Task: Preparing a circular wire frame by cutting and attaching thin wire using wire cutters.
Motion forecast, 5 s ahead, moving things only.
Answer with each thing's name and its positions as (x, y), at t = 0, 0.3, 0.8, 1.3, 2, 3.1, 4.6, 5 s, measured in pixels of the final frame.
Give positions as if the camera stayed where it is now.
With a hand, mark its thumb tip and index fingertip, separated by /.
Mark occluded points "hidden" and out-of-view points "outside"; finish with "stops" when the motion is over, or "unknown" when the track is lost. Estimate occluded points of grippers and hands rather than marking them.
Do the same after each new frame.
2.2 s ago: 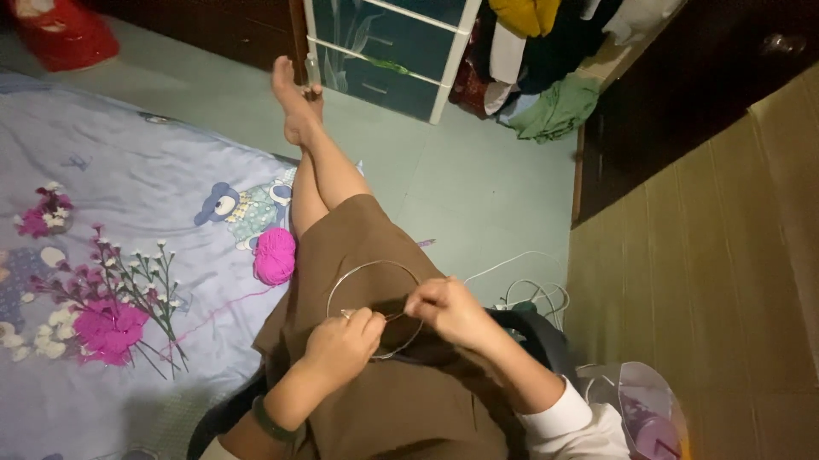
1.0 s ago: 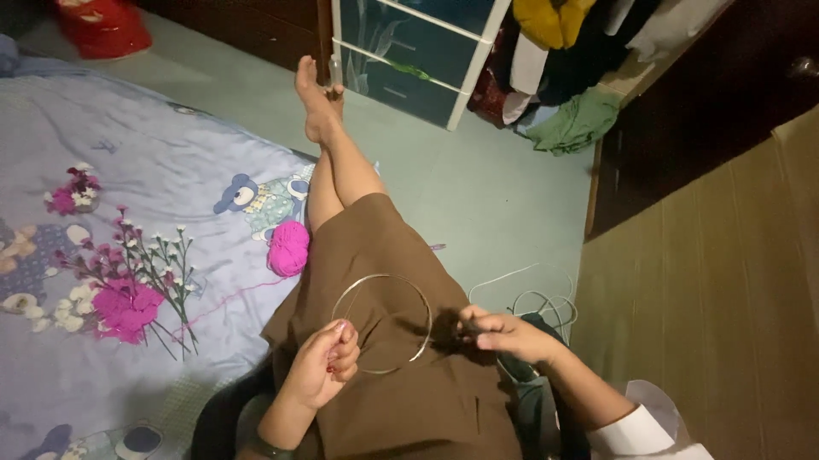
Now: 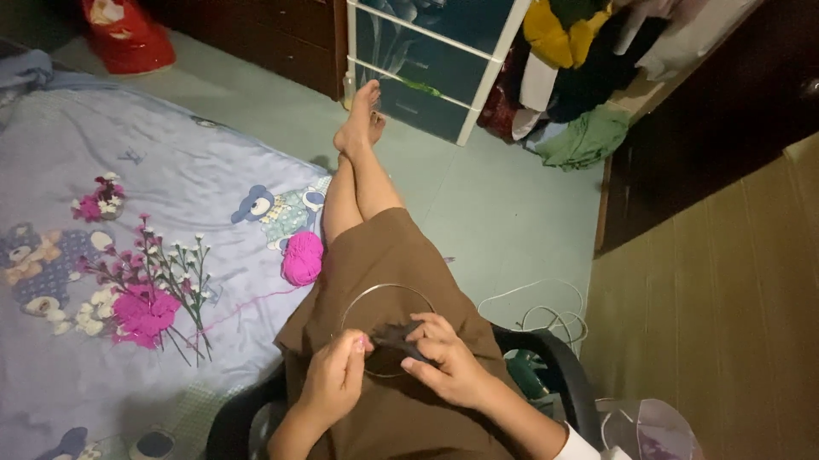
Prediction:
dark wire cutters: (407, 346) (406, 353) (403, 356) (403, 356) (404, 358) (404, 363) stops
thin piece of wire: hidden hidden (400, 330) (389, 322) (389, 323) (390, 333) (380, 326) (382, 332)
left hand: (357, 345)/(367, 349) (366, 353)/(372, 350) (367, 362)/(371, 363) (368, 359)/(369, 359) (365, 358)/(368, 367) (365, 361)/(358, 384) (369, 357)/(373, 357) (369, 357)/(362, 384)
right hand: (404, 363)/(430, 367) (402, 369)/(426, 370) (400, 374)/(428, 371) (402, 372)/(430, 375) (400, 373)/(431, 371) (399, 375)/(432, 374) (400, 374)/(430, 381) (400, 381)/(434, 383)

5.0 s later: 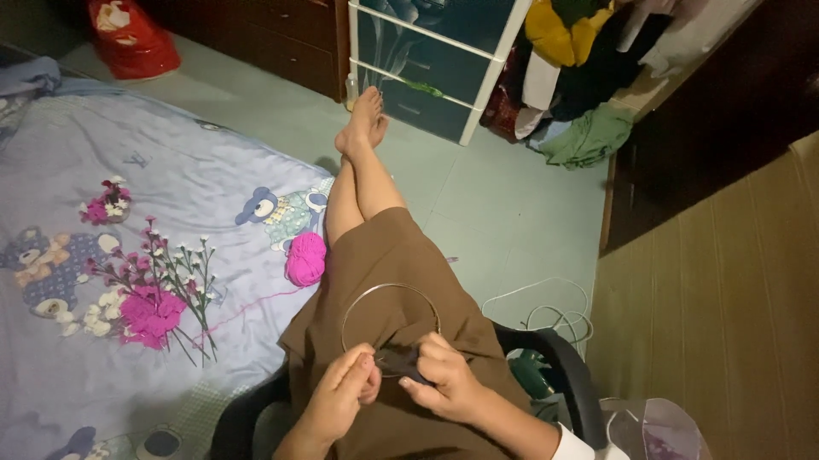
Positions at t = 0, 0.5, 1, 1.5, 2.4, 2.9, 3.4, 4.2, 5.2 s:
dark wire cutters: (407, 365) (403, 358) (403, 361) (401, 362) (402, 365) (408, 353) (405, 360) (423, 346) (420, 339)
small pink artificial flower: hidden hidden (366, 347) hidden hidden (352, 363) (357, 365) (363, 369) (358, 381)
thin piece of wire: (384, 331) (386, 339) (389, 347) (391, 349) (395, 351) (388, 331) stops
left hand: (371, 356)/(365, 383) (359, 354)/(369, 354) (367, 352)/(365, 346) (361, 358)/(364, 357) (356, 359)/(365, 375) (365, 357)/(367, 346) (366, 362)/(368, 368) stops
right hand: (402, 379)/(436, 382) (402, 371)/(426, 377) (396, 377)/(413, 387) (399, 378)/(430, 385) (402, 379)/(439, 379) (407, 370)/(438, 375) (407, 376)/(446, 374) (418, 359)/(454, 360) (421, 350)/(458, 350)

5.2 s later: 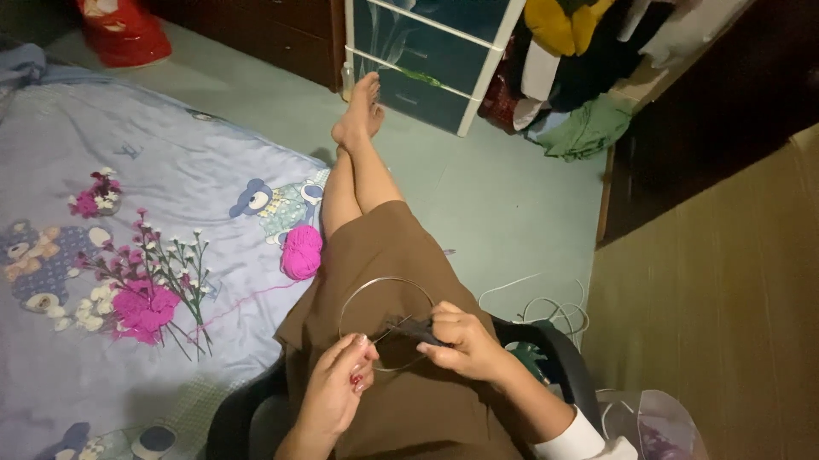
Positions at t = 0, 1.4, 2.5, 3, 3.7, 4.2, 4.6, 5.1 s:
silver wire hoop: (386, 323) (386, 323) (386, 323) (386, 323) (386, 323) (381, 325) (346, 297) (375, 322)
dark wire cutters: (420, 333) (417, 333) (419, 342) (415, 345) (479, 280) (474, 280) (426, 325) hidden
small pink artificial flower: (357, 376) (179, 332) hidden hidden hidden hidden hidden hidden
left hand: (363, 340)/(370, 360) (174, 329)/(186, 325) (113, 304)/(128, 303) (168, 386)/(154, 374) (401, 384)/(402, 369) (387, 377)/(389, 380) (326, 331)/(332, 334) (322, 348)/(326, 353)
right hand: (420, 345)/(457, 345) (424, 348)/(451, 344) (426, 354)/(450, 351) (419, 356)/(447, 352) (479, 292)/(502, 311) (465, 294)/(461, 282) (430, 345)/(432, 320) (397, 301)/(411, 267)

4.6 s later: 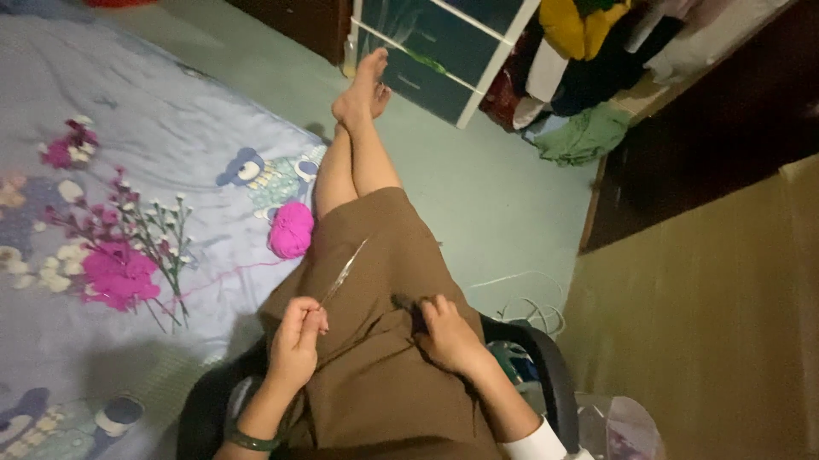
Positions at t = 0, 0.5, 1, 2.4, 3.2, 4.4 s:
silver wire hoop: (340, 280) (374, 309) (382, 341) (402, 329) (412, 339) (399, 342)
dark wire cutters: (415, 314) hidden hidden (461, 342) stops
left hand: (315, 313)/(320, 316) (312, 330)/(315, 335) (360, 294)/(368, 290) (356, 302)/(365, 305) (375, 317)/(382, 316) (404, 343)/(410, 344)
right hand: (417, 334)/(421, 309) (397, 289)/(416, 257) (398, 291)/(382, 276) (391, 305)/(389, 264) (388, 317)/(394, 323) (432, 318)/(432, 325)

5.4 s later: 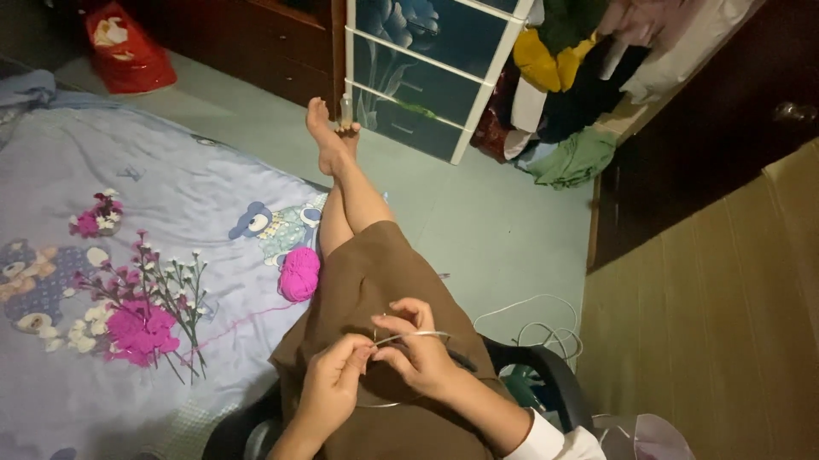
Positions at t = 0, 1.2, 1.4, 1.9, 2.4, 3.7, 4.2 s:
silver wire hoop: (403, 368) (404, 353) (402, 353) (398, 344) (401, 345) (393, 338) (397, 346)
left hand: (364, 347)/(370, 361) (381, 353)/(377, 361) (374, 349)/(373, 359) (368, 349)/(362, 361) (371, 361)/(365, 373) (365, 348)/(365, 358) (373, 346)/(371, 356)
right hand: (378, 351)/(377, 321) (391, 354)/(391, 345) (396, 344)/(396, 346) (398, 346)/(384, 354) (381, 369)/(391, 376) (391, 343)/(383, 352) (397, 339)/(385, 343)

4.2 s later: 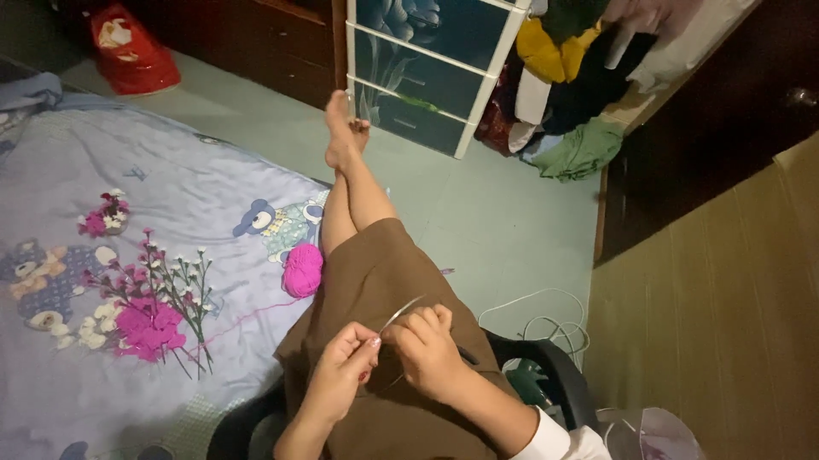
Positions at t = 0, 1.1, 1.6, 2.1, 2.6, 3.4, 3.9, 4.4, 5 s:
silver wire hoop: (399, 340) (395, 350) (396, 348) (386, 347) (399, 361) (396, 354) (387, 347) (393, 351) (389, 356)
thin piece of wire: hidden hidden (394, 338) (380, 330) (368, 323) (379, 338) (380, 335) (389, 321) (390, 321)
left hand: (376, 341)/(374, 351) (382, 353)/(389, 351) (371, 356)/(385, 340) (360, 343)/(369, 334) (360, 346)/(370, 347) (361, 342)/(364, 327) (352, 329)/(374, 333) (359, 333)/(378, 340) (366, 340)/(373, 348)
right hand: (398, 333)/(387, 337) (404, 330)/(408, 329) (400, 320)/(413, 327) (436, 283)/(431, 292) (381, 330)/(365, 298) (397, 337)/(401, 340) (409, 325)/(422, 335) (412, 306)/(424, 317) (405, 297)/(413, 308)

